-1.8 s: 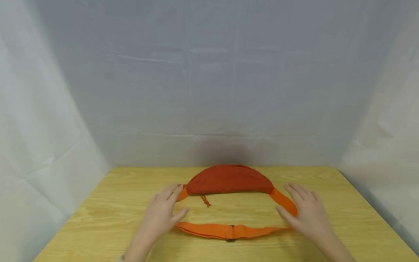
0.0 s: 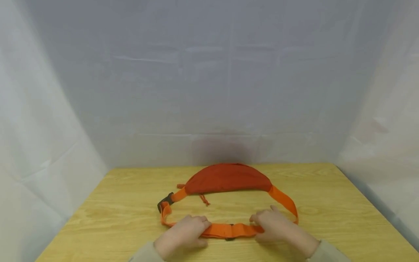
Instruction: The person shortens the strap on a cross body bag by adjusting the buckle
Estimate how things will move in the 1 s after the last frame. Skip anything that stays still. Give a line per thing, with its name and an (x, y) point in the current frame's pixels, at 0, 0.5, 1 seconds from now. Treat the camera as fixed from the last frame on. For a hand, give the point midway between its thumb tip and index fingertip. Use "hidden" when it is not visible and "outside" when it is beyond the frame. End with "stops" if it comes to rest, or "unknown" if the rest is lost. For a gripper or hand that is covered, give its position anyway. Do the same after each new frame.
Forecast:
left hand: (205, 232) (204, 229) (205, 216)
right hand: (246, 227) (250, 227) (248, 215)

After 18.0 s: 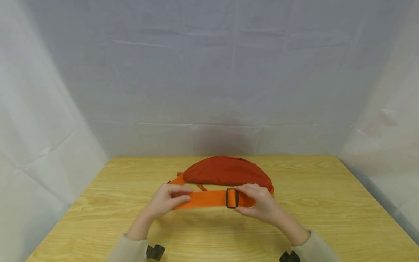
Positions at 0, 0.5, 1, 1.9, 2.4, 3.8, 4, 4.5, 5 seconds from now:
left hand: (188, 193) (181, 192) (177, 192) (178, 196) (184, 201) (207, 195) (213, 195) (224, 197) (223, 197)

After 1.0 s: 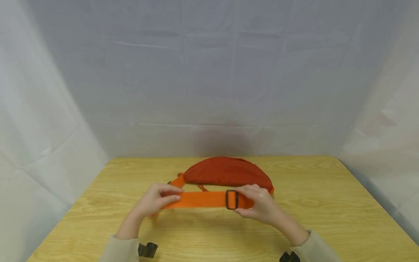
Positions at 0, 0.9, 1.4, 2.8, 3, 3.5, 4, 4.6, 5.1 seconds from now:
left hand: (178, 193) (179, 196) (185, 201) (207, 195) (213, 195) (224, 197) stops

